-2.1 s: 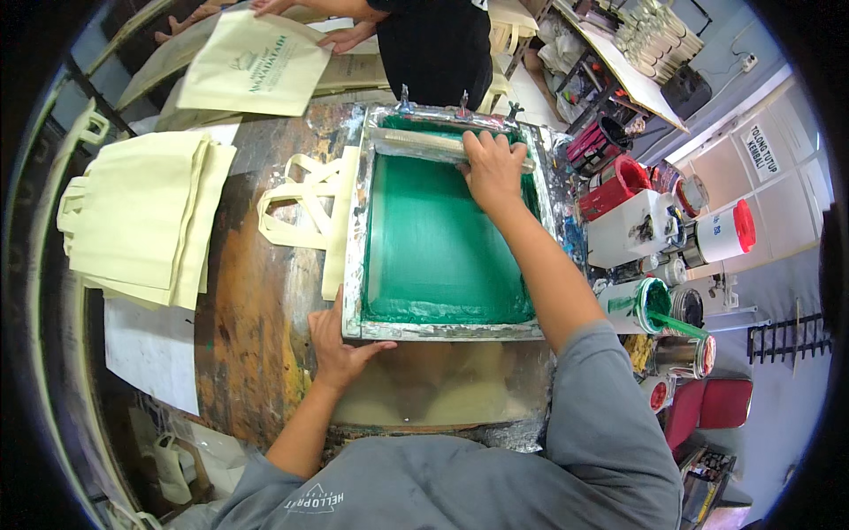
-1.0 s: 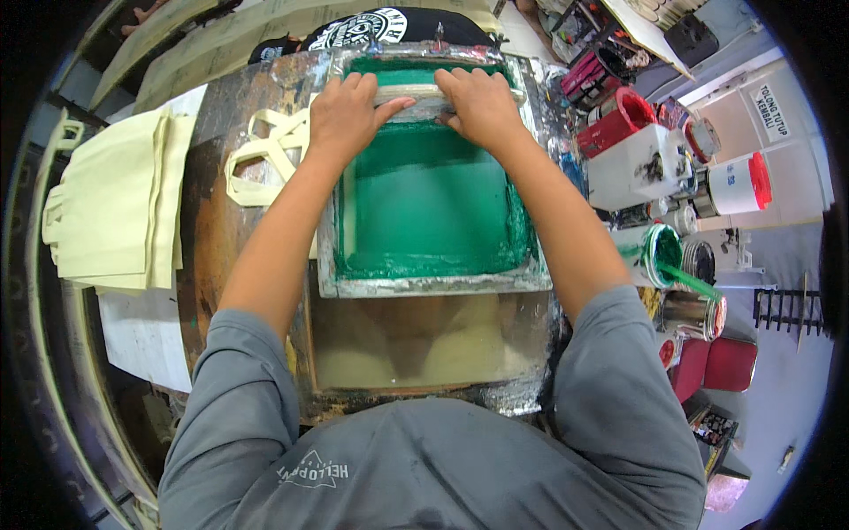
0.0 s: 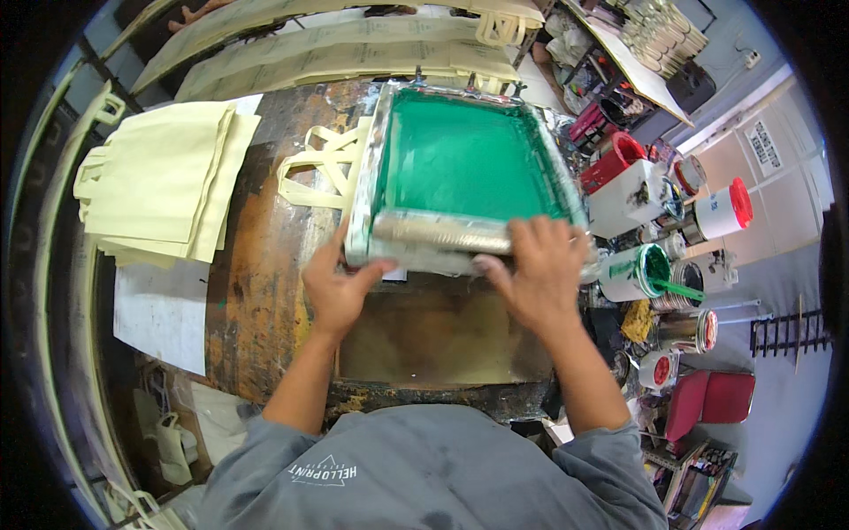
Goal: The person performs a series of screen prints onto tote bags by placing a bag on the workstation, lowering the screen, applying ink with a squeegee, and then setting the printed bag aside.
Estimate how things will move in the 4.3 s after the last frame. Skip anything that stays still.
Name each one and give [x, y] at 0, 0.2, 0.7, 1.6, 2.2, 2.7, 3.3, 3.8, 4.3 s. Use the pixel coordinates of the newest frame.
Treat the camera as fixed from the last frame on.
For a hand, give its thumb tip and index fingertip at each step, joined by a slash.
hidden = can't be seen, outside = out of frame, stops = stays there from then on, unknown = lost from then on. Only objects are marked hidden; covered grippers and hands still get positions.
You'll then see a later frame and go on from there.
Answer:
wooden squeegee: [471, 235] [484, 110] [502, 56] [484, 41] [488, 48] [470, 203] [453, 124] [455, 109] [460, 250]
green-inked screen printing frame: [462, 170] [454, 138] [493, 101] [461, 86] [490, 90] [461, 188] [460, 197] [468, 191] [468, 191]
cream tote bag: [348, 172] [348, 172] [447, 192] [192, 184] stops
cream tote bag: hidden hidden [445, 256] [445, 256] [452, 200] [366, 193] stops
left hand: [390, 260]/[360, 219] [362, 203]/[346, 162] [357, 192]/[355, 189] [373, 256]/[358, 193] [480, 305]/[469, 253] [403, 288]/[357, 233] [400, 310]/[355, 249] [451, 116]/[420, 99] [446, 257]/[411, 237]
right hand: [475, 259]/[513, 236] [507, 133]/[558, 129] [510, 57]/[565, 76] [504, 43]/[553, 53] [510, 23]/[560, 73] [493, 237]/[507, 200] [472, 139]/[478, 111] [474, 130]/[476, 103] [483, 266]/[486, 238]

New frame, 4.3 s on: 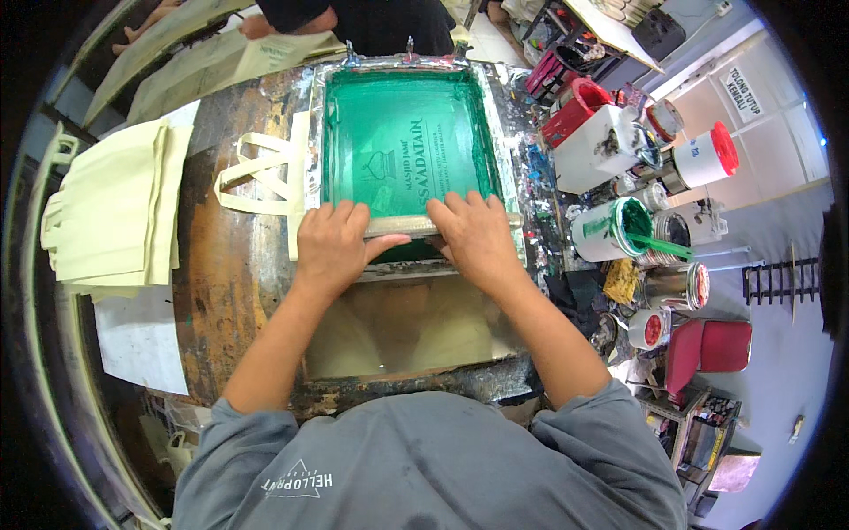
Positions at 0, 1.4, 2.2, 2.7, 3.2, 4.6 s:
wooden squeegee: [411, 227] outside outside [408, 11] [412, 11] [409, 1]
green-inked screen printing frame: [409, 162] [412, 32] [403, 51] stops
cream tote bag: [297, 183] [402, 154] [119, 178] [99, 204] stops
cream tote bag: hidden hidden hidden hidden [147, 249] [147, 171]
left hand: [397, 236]/[356, 221] [282, 167]/[285, 159] [70, 245]/[61, 247] [162, 253]/[142, 246] [142, 274]/[133, 255] [151, 220]/[156, 191]
right hand: [440, 240]/[439, 211] outside outside outside/[509, 11] [460, 4]/[506, 12] outside/[497, 14]

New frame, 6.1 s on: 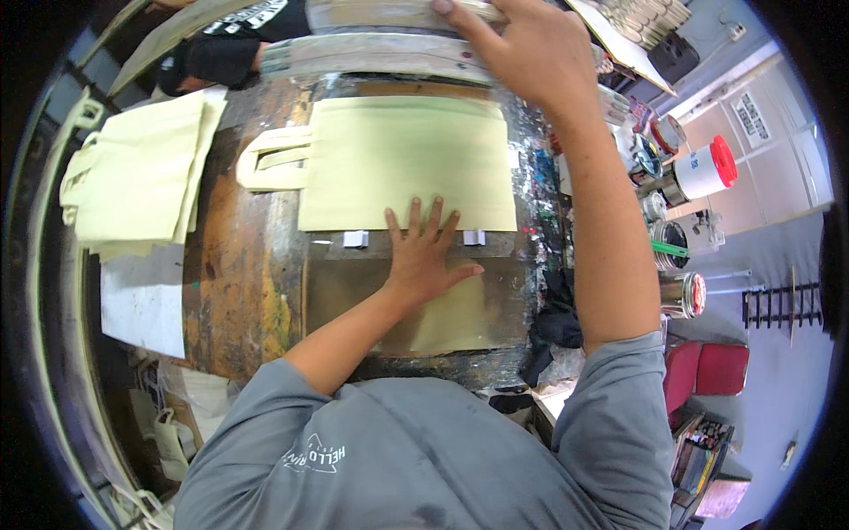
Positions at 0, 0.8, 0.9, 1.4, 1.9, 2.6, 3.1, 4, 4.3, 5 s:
wooden squeegee: [424, 12] [433, 208] [426, 202] [421, 77] [413, 78] [413, 188] [424, 215] [429, 16] [433, 41] [426, 6]
green-inked screen printing frame: [424, 57] [422, 151] [422, 153] [421, 165] [418, 152] [418, 152] [423, 144] [415, 63] [417, 84] [428, 50]
cream tote bag: [407, 164] [311, 154] [311, 154] [311, 154] [311, 154] [311, 154] [311, 154] [400, 138] [296, 135] [164, 153]
cream tote bag: hidden hidden hidden hidden hidden hidden hidden [348, 196] [348, 196] [409, 162]
left hand: [478, 273]/[452, 212] [367, 261]/[316, 213] [368, 266]/[316, 217] [361, 273]/[314, 227] [409, 78]/[377, 66] [412, 195]/[368, 186] [350, 245]/[317, 203] [323, 132]/[317, 131] [173, 130]/[181, 119] [417, 263]/[412, 195]
right hand: outside/[499, 26] [451, 229]/[457, 196] [445, 219]/[452, 194] [444, 94]/[449, 68] [434, 93]/[437, 66] [442, 210]/[445, 180] [424, 237]/[457, 211] [448, 16]/[504, 30] [455, 43]/[504, 48] [437, 9]/[495, 17]

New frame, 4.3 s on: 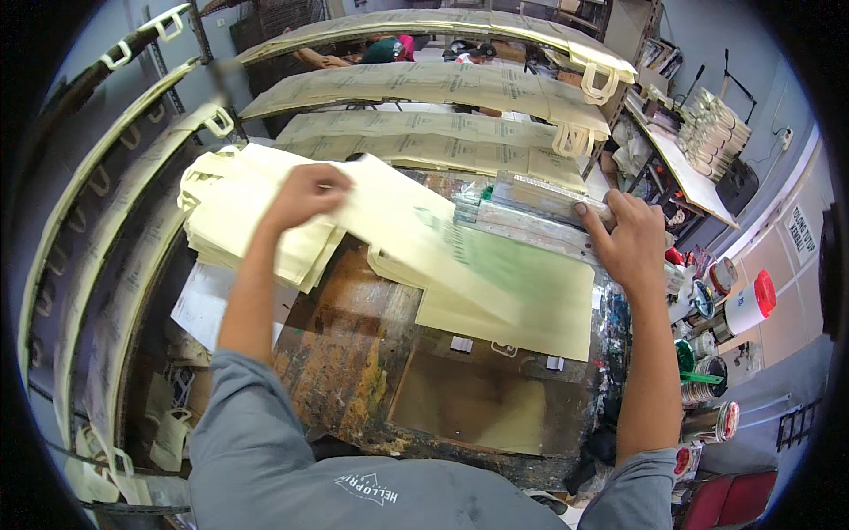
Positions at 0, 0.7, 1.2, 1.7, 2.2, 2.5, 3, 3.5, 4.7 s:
wooden squeegee: [564, 204] [565, 175] [581, 178] [538, 275] [525, 313] [528, 229] [528, 218] [517, 323] [565, 179]
green-inked screen printing frame: [544, 233] [556, 207] [570, 212] [534, 274] [527, 286] [524, 294] [529, 287] [529, 287] [553, 225]
cream tote bag: [438, 245] [321, 211] [321, 211] [321, 211] [321, 211] hidden hidden hidden hidden
cream tote bag: [504, 311] [530, 295] [526, 296] [459, 268] [459, 268] [459, 268] [459, 268] [459, 268] [520, 291]
left hand: [338, 197]/[344, 190] [505, 375]/[514, 319] [526, 390]/[530, 338] [473, 330]/[451, 283] [459, 369]/[435, 313] [452, 372]/[428, 316] [527, 220]/[505, 201] [509, 323]/[483, 307] [422, 314]/[421, 306]
right hand: [580, 211]/[609, 216] [574, 184]/[607, 188] [579, 165]/[608, 192] [554, 299]/[568, 269] [538, 326]/[546, 307] [545, 246]/[550, 223] [545, 235]/[548, 213] [534, 338]/[540, 314] [578, 188]/[612, 202]

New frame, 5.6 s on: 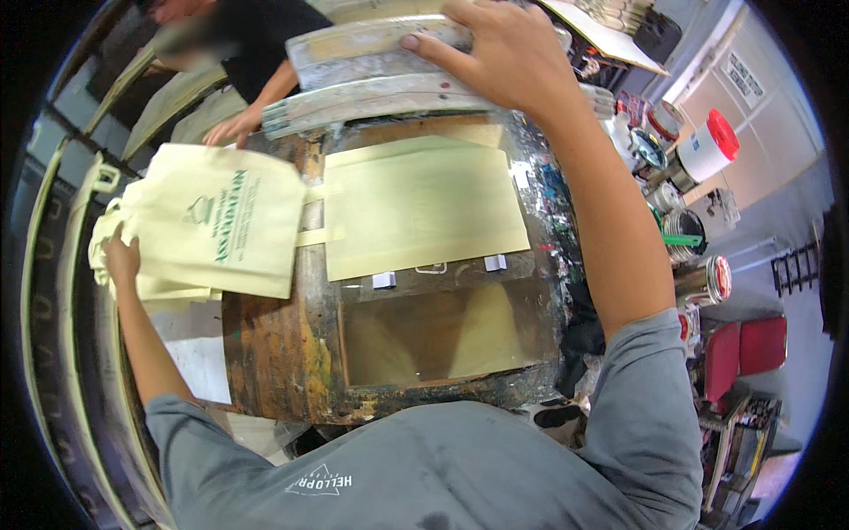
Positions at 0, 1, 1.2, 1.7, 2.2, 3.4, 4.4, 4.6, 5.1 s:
wooden squeegee: [405, 48] [426, 145] [433, 199] [434, 181] [417, 116] [444, 261] [405, 53] [400, 51] [408, 44]
green-inked screen printing frame: [424, 101] [416, 170] [428, 186] [433, 194] [433, 193] [435, 194] [410, 97] [382, 97] [391, 84]
cream tote bag: [212, 219] [141, 152] [141, 152] hidden hidden hidden hidden hidden hidden
cream tote bag: [422, 205] [422, 205] [422, 205] [422, 205] [422, 205] [422, 205] [428, 187] [376, 197] [191, 187]
left hand: [139, 227]/[126, 216] [364, 229]/[326, 199] [391, 289]/[348, 246] [395, 308]/[345, 260] [397, 178]/[356, 127] [386, 304]/[346, 266] [342, 224]/[343, 217] [269, 174]/[265, 169] [133, 230]/[118, 230]
right hand: [410, 42]/[466, 43] [463, 162]/[465, 115] [471, 216]/[466, 174] [458, 192]/[453, 173] [441, 123]/[431, 95] [449, 285]/[460, 253] [417, 50]/[479, 48] [428, 48]/[478, 46] [439, 34]/[481, 26]

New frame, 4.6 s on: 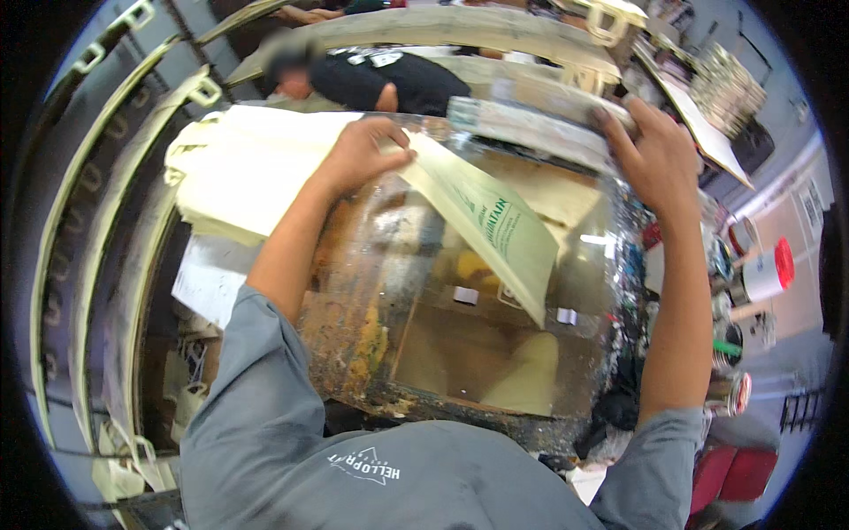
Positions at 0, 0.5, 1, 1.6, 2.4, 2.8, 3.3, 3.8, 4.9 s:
wooden squeegee: [570, 103] [574, 98] [569, 108] [571, 114] [594, 108] [567, 105] [576, 103] [538, 265] [538, 160]
green-inked screen printing frame: [544, 136] [553, 128] [550, 135] [549, 144] [580, 145] [576, 141] [562, 136] [536, 231] [529, 244]
cream tote bag: [488, 219] [302, 135] [294, 88] [294, 88] [294, 88] hidden hidden hidden hidden
cream tote bag: hidden [252, 204] [252, 204] [259, 162] [512, 229] [534, 234] [533, 240] [452, 224] [452, 224]
left hand: [401, 156]/[396, 150] [228, 149]/[211, 142] [325, 194]/[305, 185] [304, 181]/[297, 182] [582, 251]/[574, 249] [541, 341]/[542, 282] [541, 292]/[518, 229] [470, 314]/[438, 258] [539, 164]/[510, 140]
right hand: [598, 114]/[630, 126] [607, 104]/[634, 108] [604, 116]/[635, 128] [592, 120]/[624, 131] [595, 99]/[629, 134] [590, 86]/[618, 115] [585, 102]/[627, 133] [555, 290]/[568, 256] [556, 179]/[559, 154]

